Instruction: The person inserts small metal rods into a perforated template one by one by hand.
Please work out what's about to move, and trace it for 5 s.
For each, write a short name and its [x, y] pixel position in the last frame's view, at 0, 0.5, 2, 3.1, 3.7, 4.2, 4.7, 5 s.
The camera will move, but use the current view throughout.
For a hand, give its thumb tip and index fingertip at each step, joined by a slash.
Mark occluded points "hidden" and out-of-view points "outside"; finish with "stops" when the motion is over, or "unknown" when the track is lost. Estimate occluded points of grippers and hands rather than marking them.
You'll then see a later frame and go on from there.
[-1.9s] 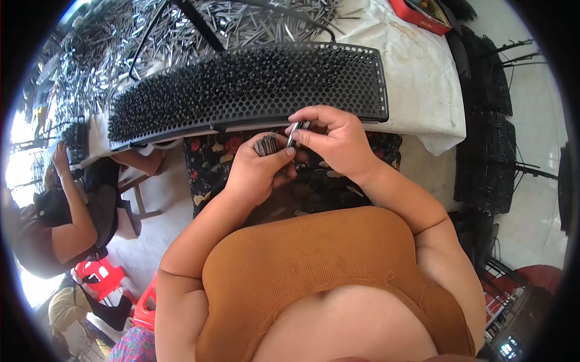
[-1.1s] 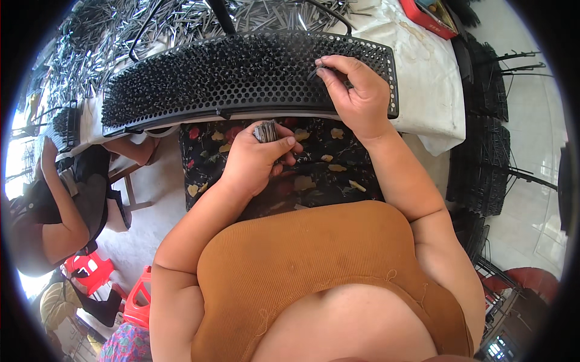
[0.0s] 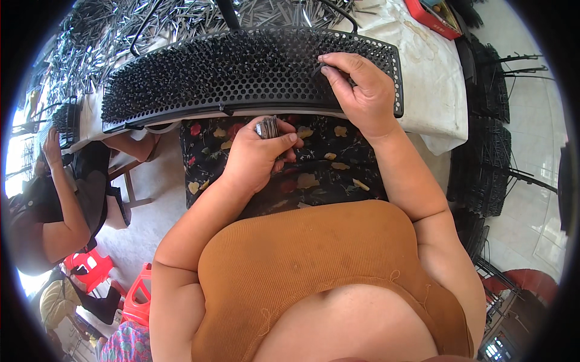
bundle of metal rods: [267, 129] [268, 128] [268, 128] [268, 127] [269, 130] [270, 124] [267, 128] [277, 136]
small bunch of metal rods: hidden hidden [296, 114] [294, 113] [325, 109] [349, 75] [348, 73] [346, 70]
right hand: [327, 68]/[326, 58] [330, 70]/[328, 61] [321, 72]/[318, 59] [319, 75]/[313, 59] [331, 92]/[326, 82] [353, 73]/[362, 67] [350, 71]/[359, 65] [354, 68]/[359, 65]

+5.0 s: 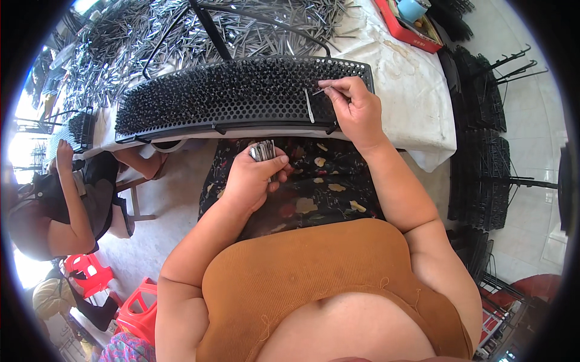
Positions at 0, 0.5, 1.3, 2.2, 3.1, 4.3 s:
bundle of metal rods: [263, 152] [254, 142] [274, 136] [74, 114] [131, 64] [159, 129]
flat silver metal rod: [309, 106] [309, 106] [338, 94] hidden hidden hidden
left hand: [285, 157]/[282, 154] [274, 147]/[272, 146] [292, 145]/[290, 141] [78, 103]/[80, 101] [132, 60]/[132, 61] [168, 126]/[168, 124]
right hand: [328, 88]/[332, 85] [321, 95]/[321, 88] [331, 103]/[337, 93] [338, 103]/[339, 98] [344, 100]/[345, 96] [321, 117]/[324, 115]

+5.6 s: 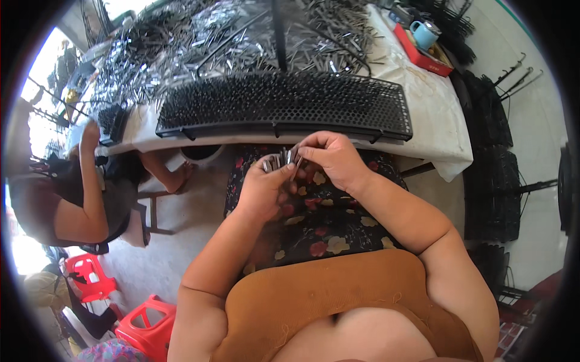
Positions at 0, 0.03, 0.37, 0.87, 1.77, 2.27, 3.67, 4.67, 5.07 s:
bundle of metal rods: [276, 163] [274, 162] [260, 157] [263, 160] [258, 162] [158, 261] [261, 173] [264, 159] [269, 161]
small bunch of metal rods: [297, 159] [294, 158] [278, 149] [290, 102] [280, 104] hidden hidden hidden hidden
left hand: [293, 166]/[297, 164] [289, 163]/[293, 162] [274, 157]/[277, 157] [276, 160]/[275, 162] [270, 162]/[270, 163] [164, 249]/[163, 252] [274, 171]/[272, 169] [276, 161]/[277, 158] [286, 159]/[287, 157]
right hand: [301, 152]/[296, 150] [299, 148]/[295, 145] [281, 142]/[277, 135] [302, 100]/[301, 95] [290, 103]/[288, 97] [318, 87]/[312, 83] [280, 103]/[270, 98] [289, 107]/[285, 97] [288, 146]/[284, 146]

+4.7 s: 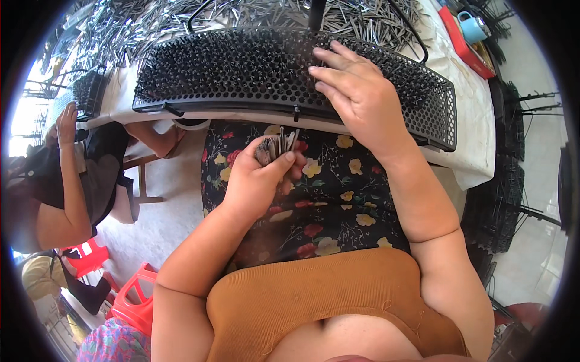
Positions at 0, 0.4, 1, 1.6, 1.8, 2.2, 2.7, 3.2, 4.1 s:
bundle of metal rods: [275, 149] [284, 156] [279, 155] [280, 160] [284, 169] [287, 167] [295, 166] [291, 173] [287, 163]
small bunch of metal rods: hidden [303, 146] [337, 82] hidden hidden hidden hidden hidden hidden
thin metal rod: hidden hidden hidden hidden [303, 161] [326, 131] hidden hidden hidden
small bunch of metal rods: hidden hidden hidden hidden hidden hidden [314, 164] [318, 162] [360, 88]
left hand: [292, 153]/[292, 148] [307, 157]/[308, 152] [299, 157]/[300, 154] [304, 162]/[304, 160] [308, 172]/[308, 172] [311, 170]/[314, 163] [314, 176]/[319, 160] [315, 177]/[318, 169] [308, 170]/[314, 165]
right hand: [321, 86]/[317, 71] [314, 145]/[308, 141] [348, 81]/[351, 75] [325, 103]/[327, 89] [305, 167]/[301, 154] [333, 119]/[342, 102] [345, 84]/[351, 77] [325, 164]/[317, 148] [371, 87]/[373, 79]

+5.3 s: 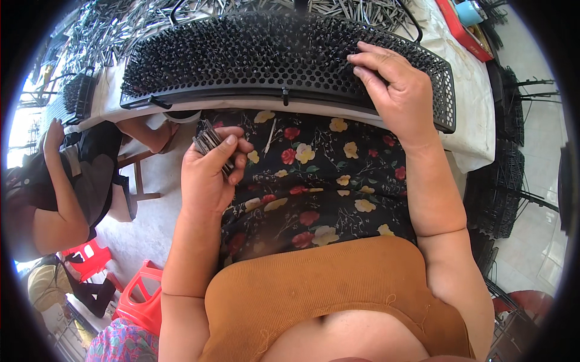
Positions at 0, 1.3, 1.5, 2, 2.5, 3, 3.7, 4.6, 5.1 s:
bundle of metal rods: [210, 144] [330, 139] [327, 142] [321, 138] [314, 129] [321, 127] [322, 127] [323, 130] [330, 134]
thin metal rod: hidden [350, 129] [353, 137] [348, 134] [345, 122] [378, 72] hidden hidden hidden
flat silver metal rod: hidden hidden hidden hidden [329, 116] [339, 117] [347, 117] hidden hidden
flat silver metal rod: hidden hidden hidden hidden hidden hidden hidden [345, 122] [396, 91]
left hand: [231, 137]/[237, 131] [348, 142]/[354, 133] [349, 145]/[356, 134] [343, 145]/[346, 132] [338, 134]/[336, 119] [341, 134]/[340, 126] [345, 131]/[345, 125] [345, 137]/[343, 132] [350, 141]/[352, 136]
right hand: [359, 69]/[357, 58] [379, 73]/[393, 64] [370, 67]/[383, 60] [374, 63]/[384, 56] [376, 94]/[380, 84] [389, 70]/[397, 65] [366, 112]/[367, 99] [383, 74]/[387, 65] [402, 91]/[414, 76]

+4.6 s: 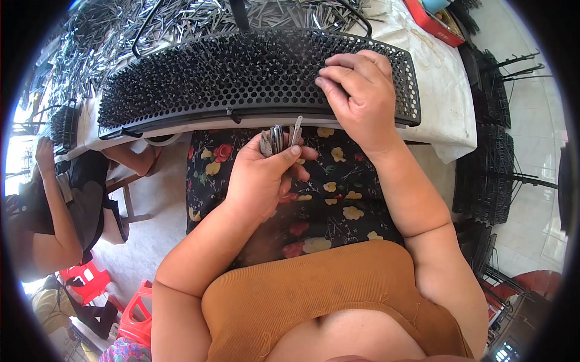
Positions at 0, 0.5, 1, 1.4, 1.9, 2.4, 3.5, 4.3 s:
bundle of metal rods: [275, 142] [281, 145] [279, 144] [279, 144] [283, 156] [287, 158] [283, 150] hidden
flat silver metal rod: [296, 131] [340, 91] [349, 73] hidden hidden hidden hidden hidden
small bunch of metal rods: hidden hidden hidden hidden [296, 150] [306, 140] [373, 79] [377, 80]
left hand: [297, 146]/[296, 142] [302, 149]/[304, 144] [299, 149]/[301, 143] [297, 148]/[301, 144] [305, 158]/[307, 158] [307, 159]/[309, 159] [302, 153]/[307, 153] unknown
right hand: [328, 76]/[328, 66] [347, 90]/[358, 71] [351, 75]/[358, 64] [339, 80]/[340, 73] [303, 159]/[296, 141] [311, 144]/[304, 122] [374, 78]/[378, 70] [362, 79]/[362, 65]

